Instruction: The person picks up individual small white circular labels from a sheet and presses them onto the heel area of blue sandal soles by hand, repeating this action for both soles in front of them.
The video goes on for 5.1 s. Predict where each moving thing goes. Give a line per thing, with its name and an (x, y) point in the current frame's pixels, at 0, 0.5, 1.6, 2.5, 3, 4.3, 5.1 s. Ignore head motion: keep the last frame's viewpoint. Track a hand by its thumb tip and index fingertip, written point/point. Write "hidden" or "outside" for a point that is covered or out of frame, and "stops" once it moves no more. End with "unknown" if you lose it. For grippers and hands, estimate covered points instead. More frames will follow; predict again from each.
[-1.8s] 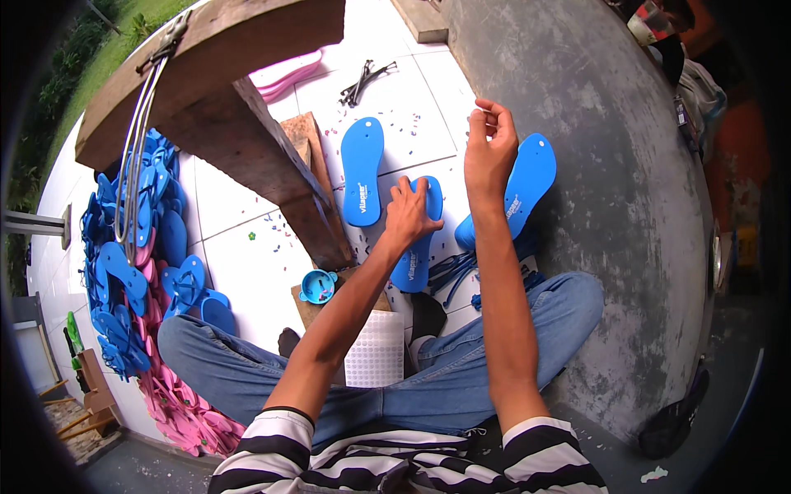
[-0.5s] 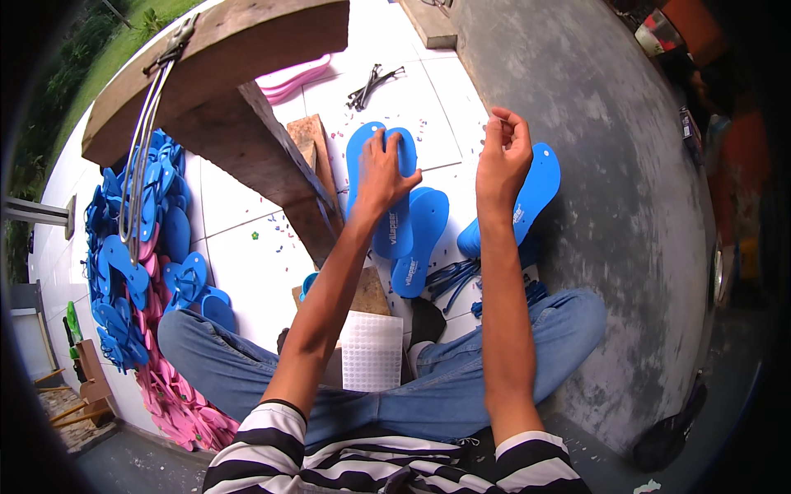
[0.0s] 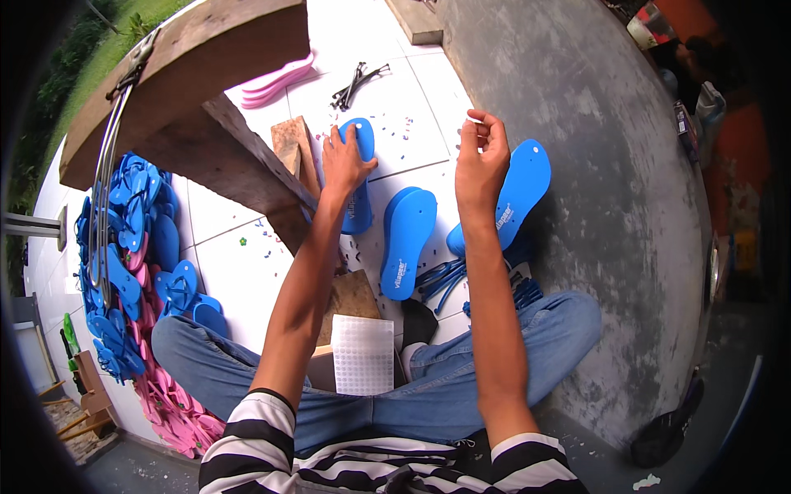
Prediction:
blue sandal sole: (408, 243) (408, 243) (408, 243) (412, 244) (356, 174) stops
left hand: (373, 161)/(351, 123) (382, 158)/(364, 126) (430, 235)/(409, 197) (438, 229)/(424, 189) (376, 156)/(356, 121) (421, 224)/(414, 202) (427, 232)/(425, 200)
right hand: (468, 125)/(468, 116) (432, 153)/(433, 147) (421, 196)/(426, 188) (435, 144)/(443, 134) (443, 135)/(448, 126) (429, 189)/(434, 178) (435, 198)/(433, 179)

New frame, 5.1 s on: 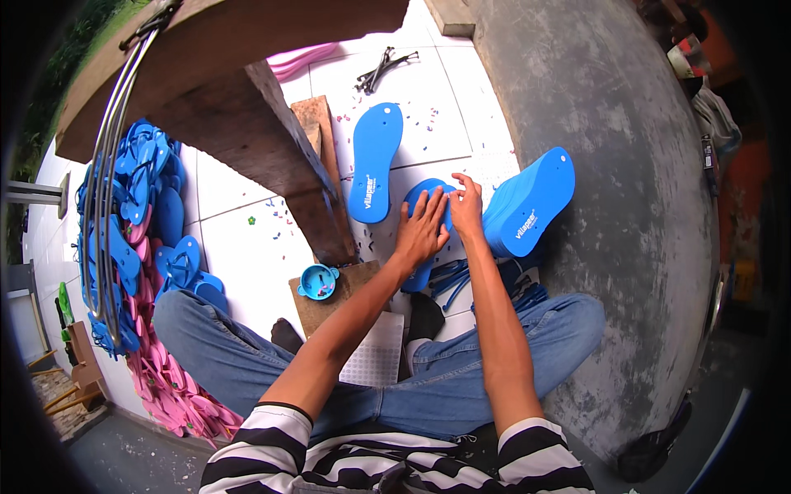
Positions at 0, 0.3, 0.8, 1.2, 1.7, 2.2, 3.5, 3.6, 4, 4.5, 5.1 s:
blue sandal sole: (423, 235) (423, 235) (423, 235) (428, 237) (399, 165) (379, 160) stops
left hand: (442, 227)/(444, 195) (443, 228)/(445, 195) (449, 230)/(444, 187) (451, 225)/(444, 179) (422, 143)/(409, 98) (398, 148)/(384, 104) (440, 241)/(427, 199) (442, 239)/(427, 199) (445, 237)/(438, 198) (442, 236)/(440, 195) (458, 222)/(439, 185)
right hand: (454, 193)/(454, 174) (454, 191)/(456, 173) (462, 158)/(469, 145) (484, 139)/(495, 123) (496, 132)/(506, 114) (481, 140)/(492, 122) (457, 184)/(467, 169) (456, 184)/(467, 168) (451, 190)/(466, 171) (453, 186)/(469, 171) (442, 174)/(446, 159)

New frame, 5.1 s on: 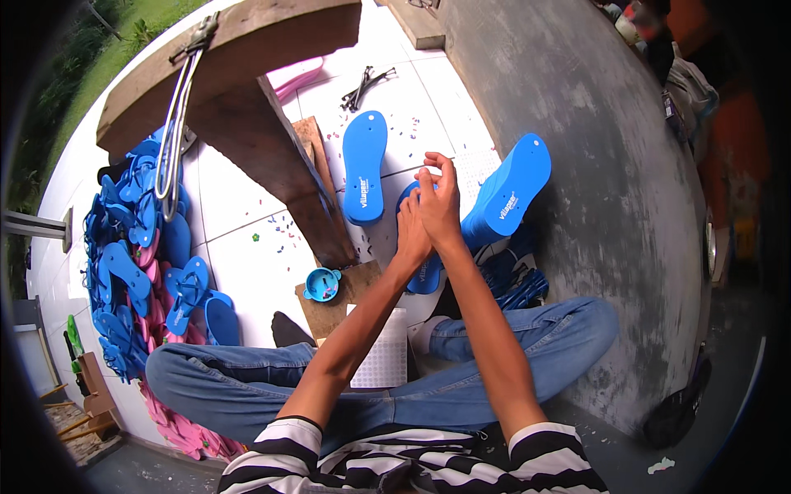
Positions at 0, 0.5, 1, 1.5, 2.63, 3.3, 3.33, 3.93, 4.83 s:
blue sandal sole: (420, 238) (366, 163) (364, 163) (361, 157) stops
white sticker sheet: (377, 348) (377, 348) (377, 348) (377, 348) (379, 231) (349, 212) (349, 212) (349, 208) (350, 206)
left hand: (447, 217)/(426, 185) (387, 152)/(374, 112) (386, 150)/(357, 122) (394, 192)/(391, 173) (345, 224)/(344, 216) (346, 216)/(347, 208) (347, 217)/(348, 209) (356, 216)/(355, 212) (349, 211)/(349, 213)
right hand: (423, 170)/(426, 157) (429, 145)/(435, 126) (439, 136)/(441, 123) (386, 289)/(405, 266) (403, 220)/(402, 212) (373, 229)/(377, 209) (373, 229)/(376, 208) (373, 219)/(376, 210) (368, 224)/(371, 203)

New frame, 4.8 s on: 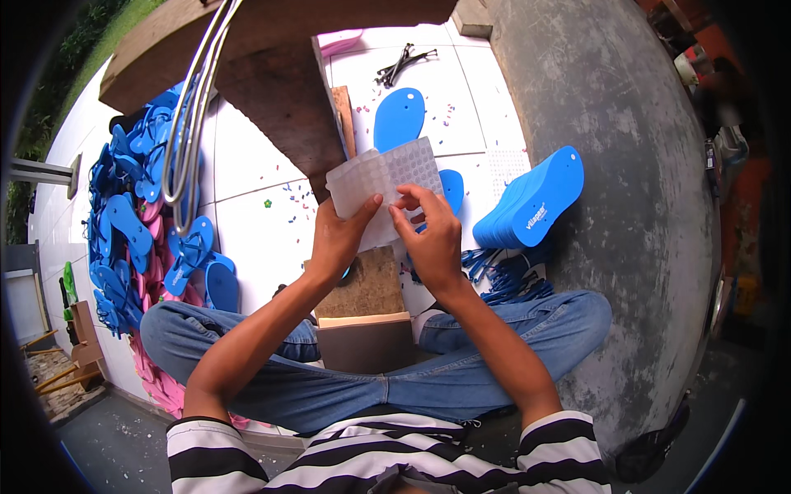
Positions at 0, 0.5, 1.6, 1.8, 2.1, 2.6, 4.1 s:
blue sandal sole: (446, 201) (446, 201) (446, 201) (446, 201) (446, 201) (446, 201) (454, 174)
white sticker sheet: (381, 191) (365, 195) (376, 331) (367, 330) stops
left hand: (377, 196)/(375, 197) (376, 193)/(375, 193) (373, 334)/(378, 288) (370, 327)/(382, 286) (430, 280)/(426, 252) (453, 209)/(444, 178) (467, 167)/(461, 120)
right hand: (395, 212)/(402, 190) (394, 214)/(414, 171) (450, 170)/(448, 173) (450, 178)/(449, 183) (456, 178)/(453, 183) (454, 181)/(456, 186) (560, 110)/(569, 98)

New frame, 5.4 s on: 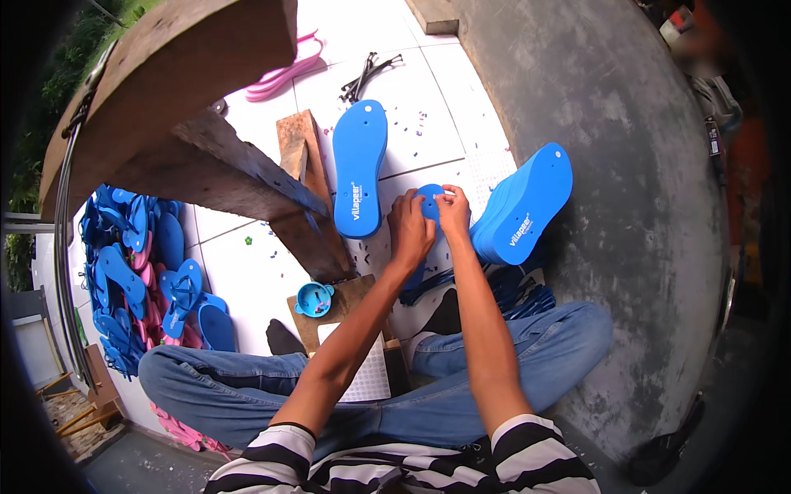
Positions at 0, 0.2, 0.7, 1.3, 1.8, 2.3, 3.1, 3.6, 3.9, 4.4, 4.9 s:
blue sandal sole: (420, 236) (420, 236) (420, 236) (427, 236) (421, 204) (359, 162) stops
left hand: (427, 219)/(424, 197) (432, 222)/(430, 192) (434, 224)/(432, 195) (447, 226)/(439, 184) (449, 190)/(439, 138) (380, 140)/(364, 94) (436, 224)/(440, 216) (442, 232)/(433, 196) (441, 240)/(432, 199) (435, 246)/(422, 206) (435, 239)/(428, 201)
right hand: (436, 195)/(443, 187) (437, 195)/(444, 187) (438, 193)/(445, 183) (464, 127)/(469, 113) (516, 120)/(518, 107) (505, 120)/(507, 107) (435, 174)/(440, 163) (445, 200)/(448, 183) (446, 199)/(450, 180) (435, 204)/(439, 184) (435, 187)/(443, 172)

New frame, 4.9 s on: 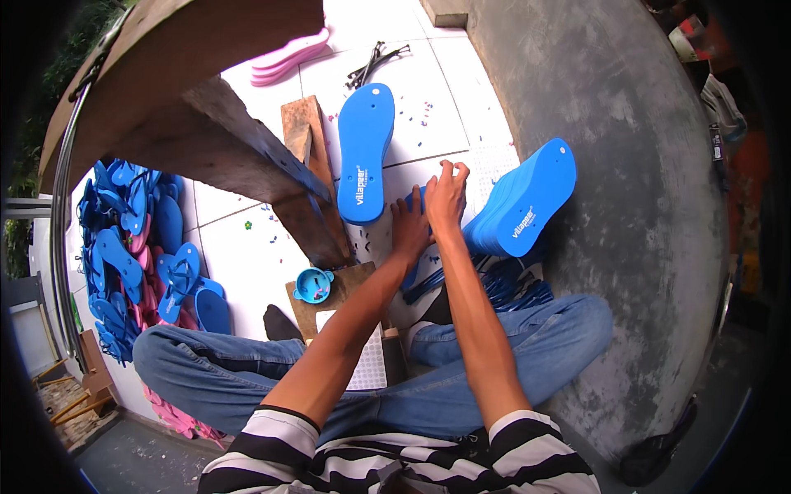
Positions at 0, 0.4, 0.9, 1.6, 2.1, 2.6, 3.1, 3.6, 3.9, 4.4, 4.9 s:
blue sandal sole: (414, 238) (418, 244) (432, 256) (372, 159) (362, 165) (338, 193) stops
white sticker sheet: (353, 350) (353, 350) (353, 350) (353, 350) (353, 350) (355, 345) (374, 283) (354, 230) (332, 242) (340, 231) (335, 226)
left hand: (436, 229)/(430, 191) (433, 230)/(424, 187) (447, 227)/(437, 175) (392, 131)/(383, 87) (399, 128)/(389, 91) (368, 287)/(368, 268) (372, 275)/(372, 247) (349, 218)/(351, 212) (359, 235)/(360, 219) (355, 228)/(353, 216) (351, 222)/(352, 213)
right hand: (438, 176)/(446, 162) (455, 145)/(464, 130) (463, 136)/(468, 120) (594, 135)/(608, 102) (373, 269)/(387, 250) (366, 325)/(361, 291) (410, 250)/(414, 232) (390, 245)/(396, 228) (380, 246)/(385, 227) (384, 240)/(389, 233) (383, 239)/(392, 207)

